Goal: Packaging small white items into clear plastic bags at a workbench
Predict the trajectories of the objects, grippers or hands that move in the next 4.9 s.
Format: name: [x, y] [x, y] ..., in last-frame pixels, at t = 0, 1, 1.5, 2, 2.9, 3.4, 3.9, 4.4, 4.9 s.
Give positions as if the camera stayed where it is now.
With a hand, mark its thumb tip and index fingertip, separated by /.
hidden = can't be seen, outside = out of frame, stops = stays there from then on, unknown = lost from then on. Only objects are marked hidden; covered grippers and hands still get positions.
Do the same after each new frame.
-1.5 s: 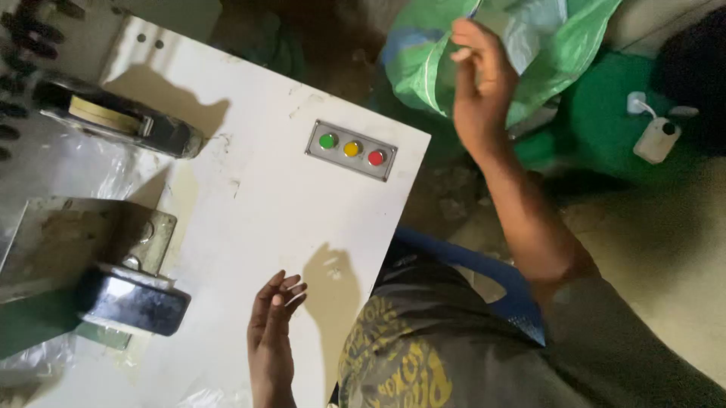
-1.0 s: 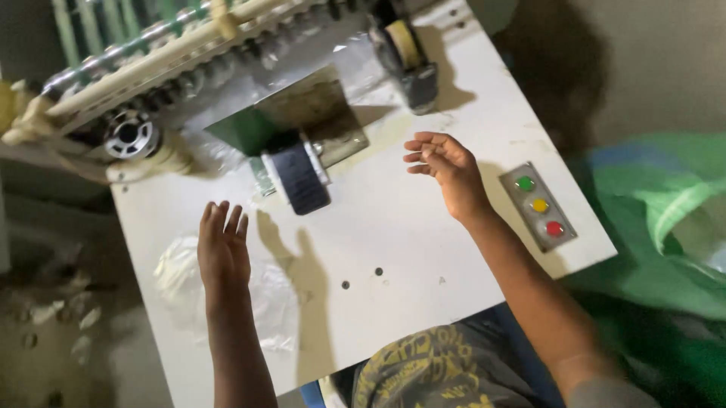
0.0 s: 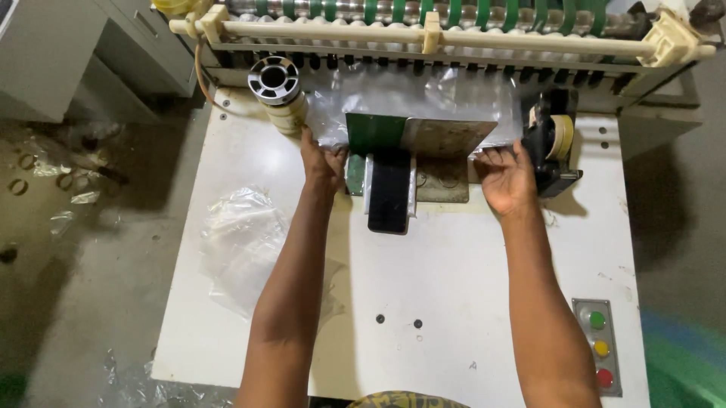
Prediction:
stack of clear plastic bags: [335, 108] [335, 108] [349, 100] [304, 105] [432, 294] outside [395, 407] [407, 355] [414, 336]
stack of clear plastic bags: [482, 108] [482, 108] [486, 107] [520, 168] [500, 253] stops
left hand: [305, 126]/[323, 128] [295, 128]/[324, 128] [370, 92]/[357, 112] [329, 123]/[314, 119] [410, 332]/[405, 303] outside/[404, 403] [369, 390]/outside [385, 335]/[380, 308] [367, 329]/[362, 292]
right hand: [520, 136]/[501, 137] [518, 141]/[503, 139] [484, 102]/[480, 116] [534, 197]/[531, 176] [449, 297]/[442, 279] outside outside/[393, 402] [427, 345]/[421, 337] [421, 348]/[419, 321]

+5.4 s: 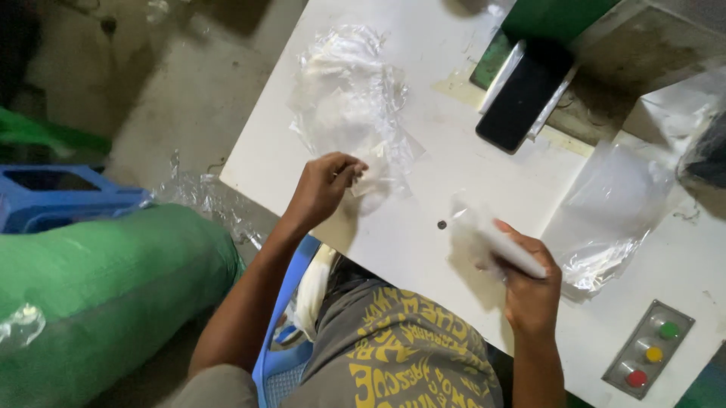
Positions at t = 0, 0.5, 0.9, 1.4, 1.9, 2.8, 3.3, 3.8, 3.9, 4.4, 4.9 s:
stack of clear plastic bags: [499, 244] [512, 233] [503, 246] [466, 230] [473, 230] [456, 255] [456, 287] [515, 207] [500, 194] [498, 227] [511, 235]
single clear wrapper bag: [363, 142] [473, 230] [483, 199] [467, 227] [483, 230] [465, 247] [461, 289] [523, 211] [505, 197] [502, 229] [514, 236]
left hand: [361, 169]/[364, 170] [440, 232]/[467, 225] [509, 239]/[518, 231] [503, 275]/[521, 266] [475, 244]/[475, 198] [458, 249]/[470, 215] [466, 266]/[478, 253] [495, 212]/[537, 201] [449, 221]/[519, 208] [492, 257]/[508, 250] [517, 280]/[522, 273]
right hand: [491, 255]/[507, 237] [515, 255]/[540, 235] [487, 237]/[513, 234] [499, 245]/[492, 250] [531, 240]/[546, 217] [480, 251]/[492, 226] [480, 272]/[481, 271] [634, 213]/[662, 190] outside outside [550, 260]/[558, 254]

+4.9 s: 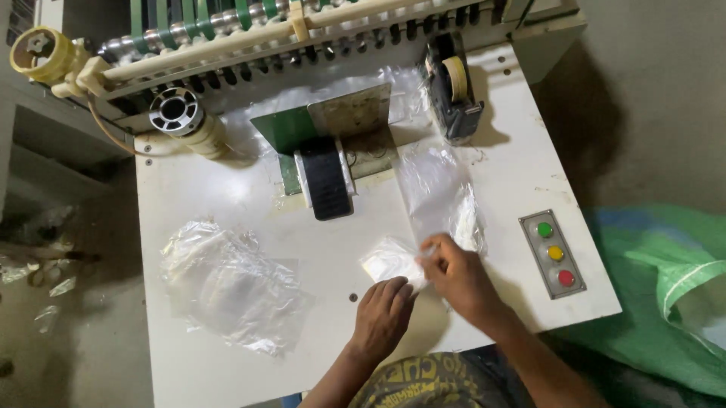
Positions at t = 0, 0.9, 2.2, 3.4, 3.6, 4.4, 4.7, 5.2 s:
stack of clear plastic bags: [392, 264] [463, 259] stops
stack of clear plastic bags: [440, 202] [439, 203] [397, 365] [379, 326] [412, 268] [405, 290] [376, 273] [370, 270]
single clear wrapper bag: [392, 264] [463, 259] stops
single clear wrapper bag: hidden hidden hidden [228, 297] [242, 297] [342, 280] [349, 268] [361, 271]
left hand: [412, 295]/[410, 288] [401, 215]/[392, 209] [359, 373]/[378, 391] [265, 310]/[251, 309] [262, 320]/[264, 322] [339, 312]/[342, 278] [379, 307]/[371, 286] [396, 306]/[398, 293]
right hand: [419, 262]/[422, 253] [446, 190]/[456, 185] [403, 369]/[381, 366] [384, 331]/[370, 313] [411, 280]/[408, 260] [404, 285]/[400, 275] [379, 278]/[382, 261] [411, 271]/[404, 265]

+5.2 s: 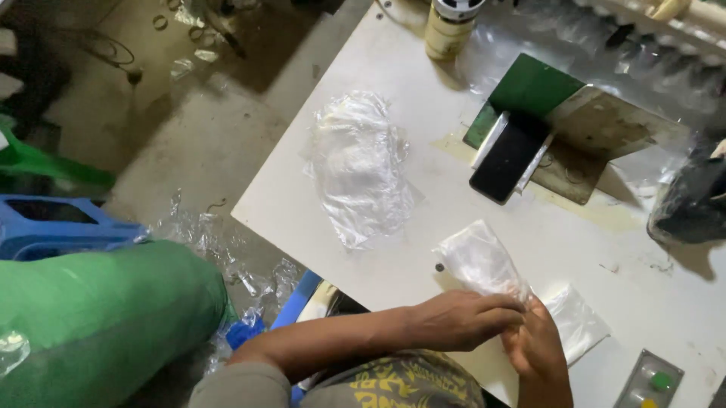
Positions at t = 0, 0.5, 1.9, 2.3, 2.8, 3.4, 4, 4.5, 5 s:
stack of clear plastic bags: [573, 323] [573, 323] [573, 323] [573, 323] [573, 323] [573, 323] [573, 323] [573, 323] [578, 340]
stack of clear plastic bags: [485, 266] [489, 285] [458, 319] [470, 337] [522, 281] [501, 277] [527, 280] [556, 352] [588, 337]
single clear wrapper bag: [573, 323] [573, 323] [573, 323] [573, 323] [573, 323] [573, 323] [573, 323] [573, 323] [578, 340]
single clear wrapper bag: [482, 261] [493, 286] [463, 315] [473, 338] [523, 281] [503, 278] [531, 281] [562, 354] [593, 339]
left hand: [501, 318]/[519, 312] [489, 300]/[492, 251] [462, 313]/[463, 300] [470, 308]/[465, 312] [504, 267]/[519, 269] [484, 300]/[504, 300] [523, 315]/[527, 314] [575, 340]/[568, 351] [580, 358]/[563, 301]
right hand: [510, 296]/[505, 286] [526, 282]/[520, 274] [471, 305]/[470, 308] [483, 321]/[480, 325] [595, 279]/[608, 257] outside [552, 301]/[554, 294] [546, 354]/[561, 345] [577, 353]/[574, 357]

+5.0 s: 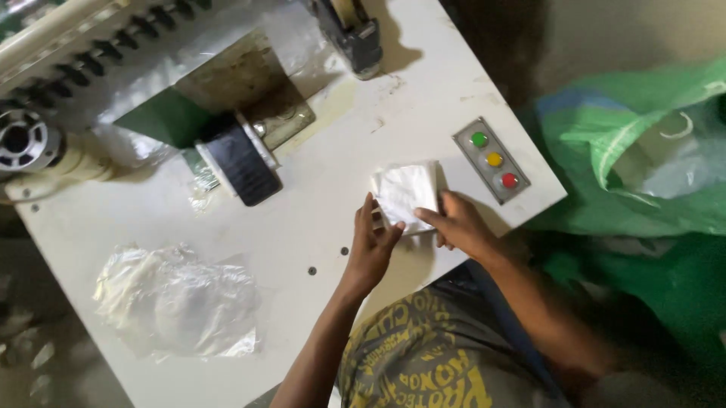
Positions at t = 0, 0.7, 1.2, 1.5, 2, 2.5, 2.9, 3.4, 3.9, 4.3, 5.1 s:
stack of clear plastic bags: [408, 201] outside hidden hidden hidden hidden hidden hidden hidden hidden hidden
stack of clear plastic bags: [405, 195] outside hidden hidden hidden hidden hidden hidden hidden hidden hidden
stack of clear plastic bags: hidden hidden hidden [146, 122] [146, 122] [146, 122] [146, 122] [147, 110] [99, 139] [233, 233] [382, 304]
stack of clear plastic bags: hidden hidden hidden [274, 30] [274, 30] [274, 30] [274, 30] [279, 24] [317, 59] [377, 147] [375, 144]
single clear wrapper bag: [408, 201] outside hidden hidden hidden hidden hidden hidden hidden hidden hidden
single clear wrapper bag: [405, 195] outside hidden hidden hidden hidden hidden hidden hidden hidden hidden
left hand: [404, 223]/[368, 199] [399, 231]/[396, 205] [180, 210]/[161, 191] [105, 190]/[140, 197] [131, 138]/[149, 140] [85, 160]/[132, 168] [70, 162]/[125, 167] [105, 92]/[139, 115] [96, 146]/[78, 148] [224, 267]/[206, 248] [329, 323]/[327, 320]
right hand: [416, 210]/[426, 206] outside/[723, 161] [414, 109]/[403, 88] [320, 70]/[324, 69] [285, 5]/[291, 42] [285, 24]/[290, 43] [290, 23]/[289, 39] [253, 14]/[269, 29] [320, 76]/[314, 64] [402, 217]/[367, 168] [349, 287]/[342, 271]

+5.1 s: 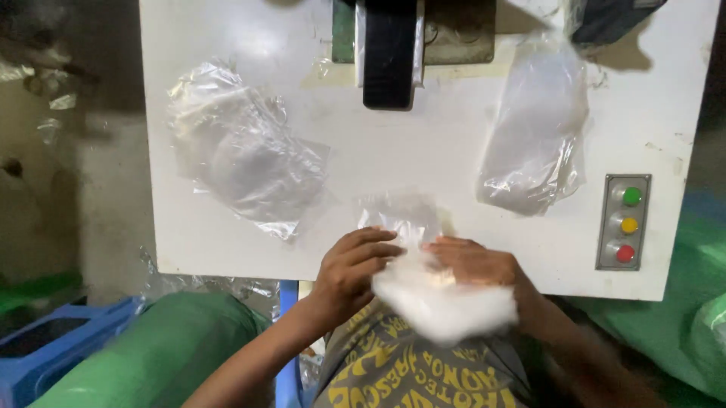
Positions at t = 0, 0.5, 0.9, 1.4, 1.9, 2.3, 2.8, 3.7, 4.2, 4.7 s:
stack of clear plastic bags: [425, 278] [405, 273] [410, 274] [415, 215] [472, 210] [408, 243] [435, 224] [412, 202] [410, 202] [412, 215]
single clear wrapper bag: hidden hidden hidden [253, 166] [251, 162] [329, 208] [360, 201] [398, 207] [408, 197] [411, 204]
left hand: [399, 276]/[391, 269] [379, 280]/[374, 303] [388, 278]/[389, 261] [387, 214]/[391, 191] [310, 176]/[293, 174] [361, 224]/[373, 227] [385, 228]/[380, 204] [402, 216]/[389, 174] [400, 221]/[392, 179] [397, 219]/[383, 181]
right hand: [432, 255]/[431, 233] [437, 282]/[425, 236] [427, 267]/[400, 262] [419, 233]/[419, 210] [460, 221]/[465, 199] [409, 246]/[399, 223] [429, 230]/[413, 223] [418, 189]/[406, 194] [389, 245]/[388, 201] [424, 204]/[426, 173]

